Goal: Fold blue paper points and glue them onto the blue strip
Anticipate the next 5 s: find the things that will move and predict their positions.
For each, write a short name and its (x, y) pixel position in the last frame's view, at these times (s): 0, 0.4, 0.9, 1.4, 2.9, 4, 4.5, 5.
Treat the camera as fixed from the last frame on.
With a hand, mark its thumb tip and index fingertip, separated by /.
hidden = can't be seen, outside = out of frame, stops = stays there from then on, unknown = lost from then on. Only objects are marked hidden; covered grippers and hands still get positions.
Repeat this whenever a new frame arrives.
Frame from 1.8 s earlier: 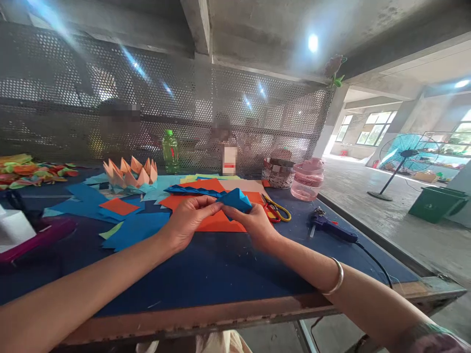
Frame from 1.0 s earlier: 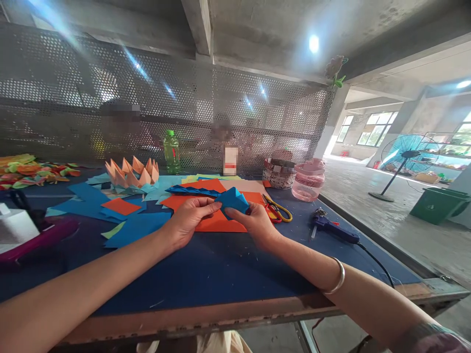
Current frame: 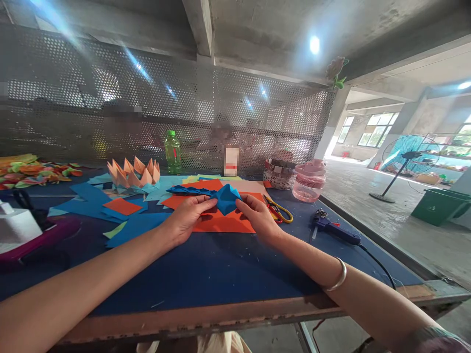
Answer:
left hand: (222, 200)/(218, 205) (224, 204)/(223, 205) (229, 213)/(229, 209) (228, 210)/(227, 210) (224, 204)/(221, 207) (227, 207)/(226, 203) stops

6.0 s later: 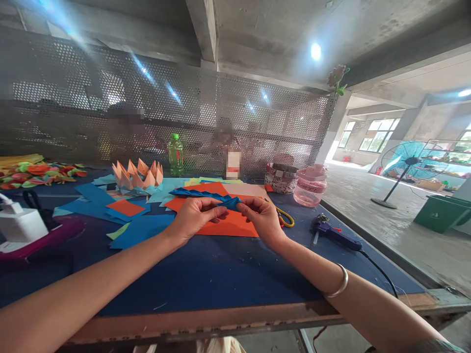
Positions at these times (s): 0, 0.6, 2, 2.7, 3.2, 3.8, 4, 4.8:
folded blue paper point: (231, 204) (232, 203) (230, 204) (228, 207) (228, 206) (232, 213) (232, 214) (228, 211)
left hand: (230, 208)/(229, 206) (229, 207)/(229, 207) (228, 212)/(230, 205) (228, 208)/(228, 209) (228, 209)/(226, 208) (231, 218)/(228, 222) (230, 219)/(224, 225) (224, 214)/(222, 222)
right hand: (238, 205)/(238, 208) (239, 204)/(238, 206) (239, 205)/(239, 208) (231, 216)/(233, 216) (235, 214)/(232, 213) (227, 222)/(229, 227) (229, 223)/(231, 226) (234, 217)/(227, 216)

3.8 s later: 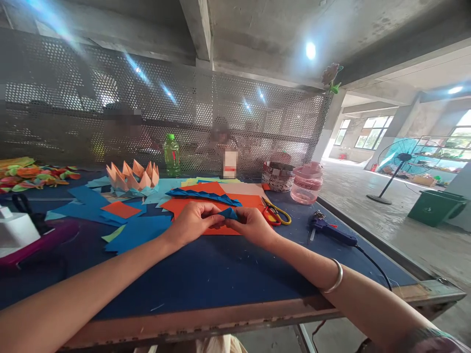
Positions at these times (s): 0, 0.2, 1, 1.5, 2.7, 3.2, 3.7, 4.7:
left hand: (228, 217)/(225, 221) (227, 218)/(221, 225) (221, 213)/(219, 221) (222, 213)/(225, 210) (225, 215)/(223, 218) (222, 215)/(223, 216) (222, 210)/(223, 215) (226, 213)/(225, 221)
right hand: (224, 222)/(227, 226) (226, 223)/(228, 225) (232, 216)/(224, 216) (231, 216)/(224, 215) (233, 213)/(229, 209) (234, 215)/(221, 212) (236, 215)/(219, 213) (225, 216)/(226, 217)

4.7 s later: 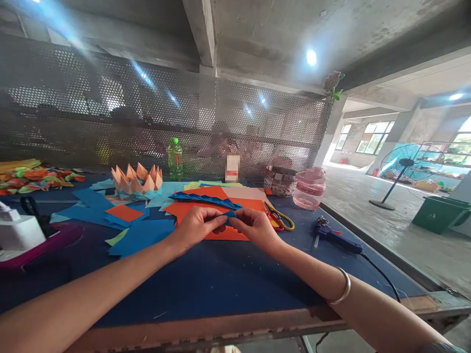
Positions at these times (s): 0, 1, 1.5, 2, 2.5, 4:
folded blue paper point: (230, 215) (228, 217) (228, 222) (226, 222) (228, 220) (228, 224)
left hand: (231, 218)/(228, 226) (230, 222)/(226, 226) (232, 222)/(222, 229) (232, 226)/(220, 232) (231, 219)/(225, 228) (224, 222)/(221, 226)
right hand: (229, 221)/(229, 222) (228, 223)/(232, 225) (229, 227)/(236, 230) stops

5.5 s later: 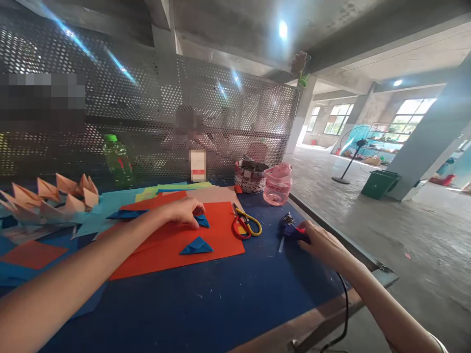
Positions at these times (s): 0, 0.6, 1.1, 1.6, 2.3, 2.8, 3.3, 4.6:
blue strip of paper points: (158, 215) (151, 229) (138, 237) (147, 230) (145, 235) (144, 236) (145, 235) (148, 233)
dark blue hot glue gun: (294, 232) (290, 211) (235, 206) (239, 224) (227, 236) (228, 238) (229, 236) (291, 229)
left hand: (196, 226)/(203, 217) (190, 224)/(191, 222) (189, 237)/(190, 229) (187, 221)/(177, 230) (190, 227)/(187, 239) (192, 227)/(188, 238) (188, 225)/(184, 237) (183, 224)/(183, 229)
right hand: (302, 240)/(298, 232) (285, 223)/(287, 222) (230, 222)/(227, 222) (235, 237)/(232, 238) (234, 246)/(234, 249) (233, 248)/(235, 249) (234, 246)/(237, 248) (290, 237)/(295, 229)

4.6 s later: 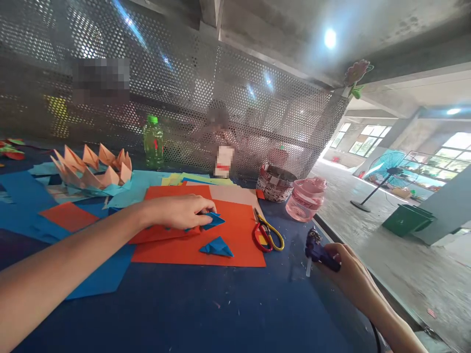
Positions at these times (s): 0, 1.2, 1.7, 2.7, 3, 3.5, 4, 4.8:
folded blue paper point: (216, 248) (217, 247) (226, 228) (225, 230) (225, 230) (223, 231) (225, 233) (231, 235)
blue strip of paper points: (173, 220) (166, 224) (168, 225) (168, 227) (168, 227) (168, 228) (164, 227) (155, 216)
dark blue hot glue gun: (319, 251) (324, 264) stops
right hand: (315, 259)/(321, 252) (224, 254)/(227, 248) (234, 233)/(234, 229) (234, 235)/(230, 232) (233, 235)/(229, 234) (232, 237)/(228, 235) (232, 237)/(228, 235) (223, 242)/(224, 234)

